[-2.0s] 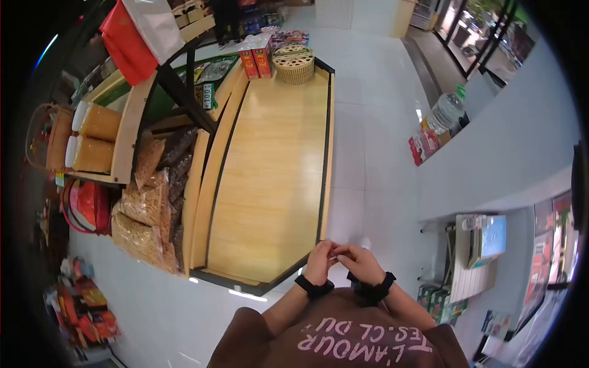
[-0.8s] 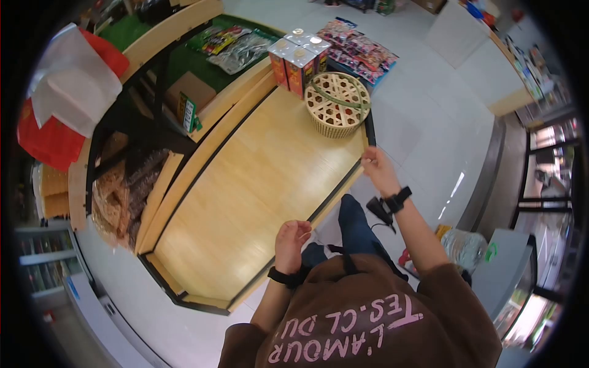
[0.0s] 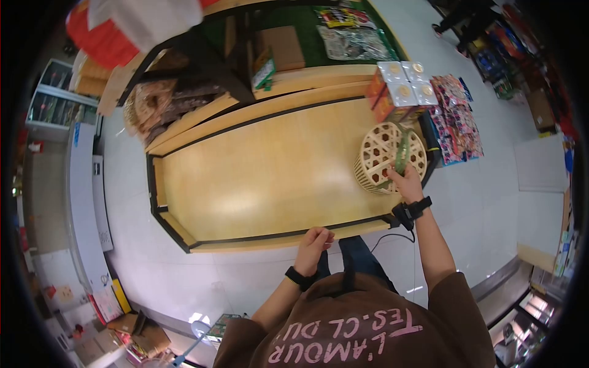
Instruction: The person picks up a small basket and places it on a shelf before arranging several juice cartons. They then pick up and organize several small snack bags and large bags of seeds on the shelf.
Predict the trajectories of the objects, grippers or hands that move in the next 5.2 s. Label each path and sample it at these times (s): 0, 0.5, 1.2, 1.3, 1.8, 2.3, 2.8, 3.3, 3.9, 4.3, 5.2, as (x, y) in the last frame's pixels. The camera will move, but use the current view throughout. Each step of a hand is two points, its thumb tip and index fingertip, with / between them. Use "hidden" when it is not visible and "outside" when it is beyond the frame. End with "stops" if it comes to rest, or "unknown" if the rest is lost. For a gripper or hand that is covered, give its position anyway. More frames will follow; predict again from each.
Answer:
round woven bamboo basket with green handles: (391, 158) (319, 185) (273, 199) (277, 200) (274, 208) (219, 212) (235, 198) (294, 175) (257, 209) (162, 272) (105, 229)
left hand: (325, 231)/(329, 233) (270, 216)/(281, 213) (242, 236)/(249, 219) (245, 237)/(248, 220) (226, 249)/(248, 228) (178, 242)/(200, 225) (185, 223)/(217, 208) (247, 199)/(275, 188) (220, 241)/(242, 226) (154, 300)/(160, 285) (102, 248)/(105, 239)
right hand: (389, 171)/(391, 165) (312, 219)/(316, 213) (257, 265)/(251, 258) (261, 263)/(256, 256) (258, 253)/(254, 247) (190, 254)/(188, 248) (191, 238)/(194, 233) (287, 207)/(290, 200) (231, 258)/(232, 252) (143, 308)/(145, 304) (89, 244)/(91, 241)

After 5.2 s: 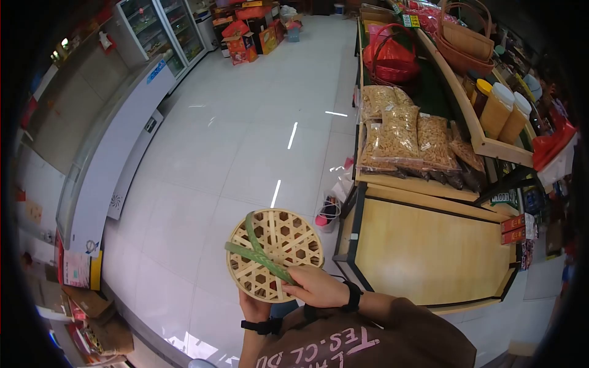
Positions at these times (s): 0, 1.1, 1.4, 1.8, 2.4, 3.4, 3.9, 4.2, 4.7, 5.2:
round woven bamboo basket with green handles: (274, 255) (364, 63) (397, 53) (414, 67) (424, 78) (435, 103) (435, 103) (435, 103) (435, 103) hidden
left hand: (239, 282)/(252, 268) (337, 64)/(353, 74) (372, 49)/(387, 64) (400, 66)/(407, 76) (419, 80)/(425, 84) (364, 92)/(364, 98) (309, 181)/(304, 186) (327, 253)/(321, 258) (391, 341)/(380, 345) (446, 350)/(441, 357)
right hand: (285, 288)/(289, 283) (349, 64)/(352, 59) (394, 49)/(397, 51) (406, 59)/(409, 58) (423, 72)/(426, 70) (350, 88)/(358, 88) (292, 169)/(296, 171) (308, 242)/(312, 244) (374, 348)/(378, 346) (442, 367)/(442, 364)

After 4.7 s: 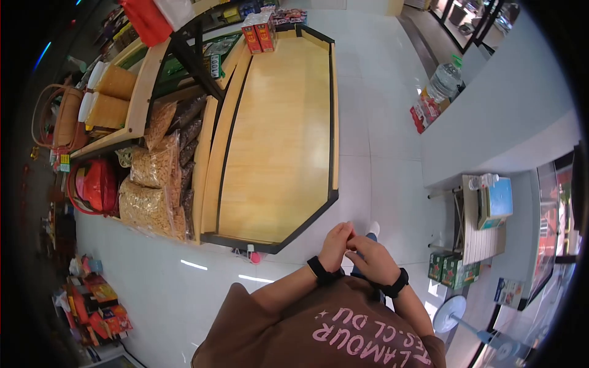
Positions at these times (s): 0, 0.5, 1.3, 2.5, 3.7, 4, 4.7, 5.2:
red carton with silver top: (266, 35) (266, 35) (266, 35) (265, 38) (294, 137) (292, 154) (228, 215) (213, 223)
left hand: (350, 222)/(354, 234) (375, 126)/(384, 131) (314, 56)/(316, 56) (317, 44)/(318, 43) (302, 127)/(288, 139) (299, 143)/(279, 158) (229, 218)/(210, 222) (222, 225)/(202, 231)
right hand: (351, 254)/(350, 248) (396, 132)/(392, 132) (302, 26)/(297, 25) (265, 31)/(256, 25) (303, 123)/(277, 121) (302, 136)/(270, 139) (222, 213)/(201, 216) (210, 219)/(189, 224)

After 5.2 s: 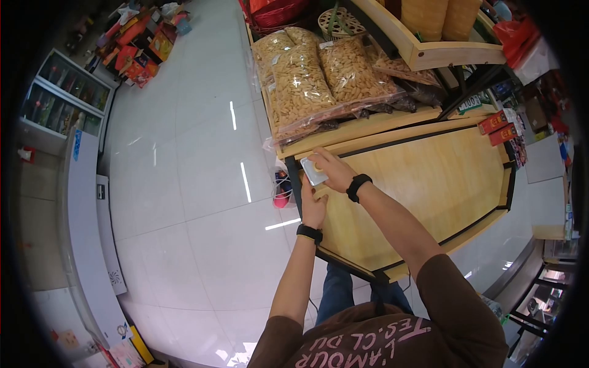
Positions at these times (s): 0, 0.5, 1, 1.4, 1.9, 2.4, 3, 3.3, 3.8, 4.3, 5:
red carton with silver top: (503, 135) (503, 135) (503, 135) (503, 135) (503, 135) (503, 135) (504, 131) (501, 130) (504, 147) (506, 190) (472, 224)
left hand: (326, 197)/(307, 172) (353, 252)/(353, 243) (447, 285)/(448, 285) (465, 274)/(465, 275) (484, 238)/(482, 240) (512, 197)/(511, 198) (517, 139)/(514, 138) (515, 135)/(509, 135) (517, 141)/(511, 142) (522, 184)/(517, 180) (488, 231)/(478, 224)
right hand: (327, 181)/(311, 158) (366, 256)/(361, 243) (458, 294)/(458, 288) (475, 284)/(476, 276) (494, 241)/(492, 232) (519, 167)/(518, 161) (521, 136)/(527, 130) (514, 133)/(522, 128) (520, 151)/(524, 141) (524, 193)/(527, 177) (490, 238)/(498, 216)

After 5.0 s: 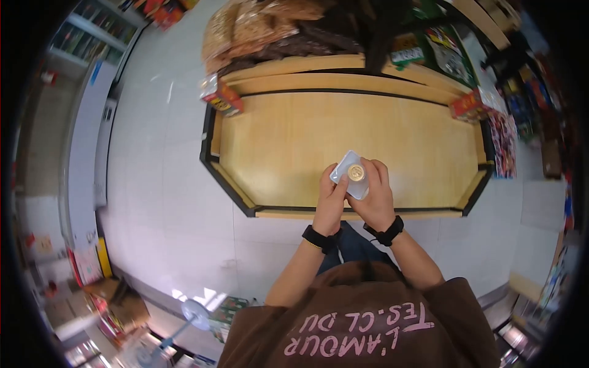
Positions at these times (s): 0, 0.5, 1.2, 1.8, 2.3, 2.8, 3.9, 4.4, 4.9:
red carton with silver top: (351, 176) (270, 148) (251, 98) (248, 89) (244, 89) stops
left hand: (345, 177)/(339, 166) (249, 145)/(247, 140) (212, 106)/(201, 103) (216, 92)/(201, 77) (216, 90)/(208, 74) (215, 88)/(207, 69) (368, 204)/(366, 195) (421, 184)/(420, 181) (480, 129)/(476, 127)
right hand: (351, 191)/(364, 159) (263, 155)/(258, 128) (230, 101)/(239, 78) (226, 98)/(234, 68) (232, 92)/(226, 71) (230, 88)/(227, 67) (370, 209)/(369, 198) (433, 187)/(434, 175) (487, 122)/(493, 105)

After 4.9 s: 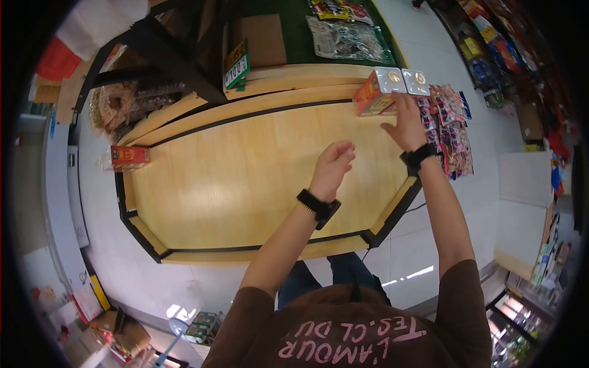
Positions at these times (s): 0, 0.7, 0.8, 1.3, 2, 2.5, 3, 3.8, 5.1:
red carton with silver top: (379, 90) (365, 104) (352, 120) (226, 224) (130, 177) (122, 158) (117, 158) (108, 166) hidden
red carton with silver top: (414, 85) (414, 85) (414, 85) (414, 85) (414, 85) (414, 85) (414, 85) (414, 85) (402, 91)
left hand: (351, 151)/(351, 145) (342, 166)/(342, 162) (330, 174)/(331, 170) (213, 235)/(227, 236) (127, 189)/(129, 182) (122, 170)/(125, 162) (122, 181)/(131, 172) (129, 204)/(135, 195) (392, 95)/(393, 94)
right hand: (386, 124)/(395, 94) (373, 111)/(361, 88) (363, 131)/(353, 101) (193, 251)/(176, 227) (123, 189)/(110, 176) (118, 166)/(107, 153) (118, 161)/(108, 149) (134, 196)/(130, 188) (405, 91)/(429, 79)

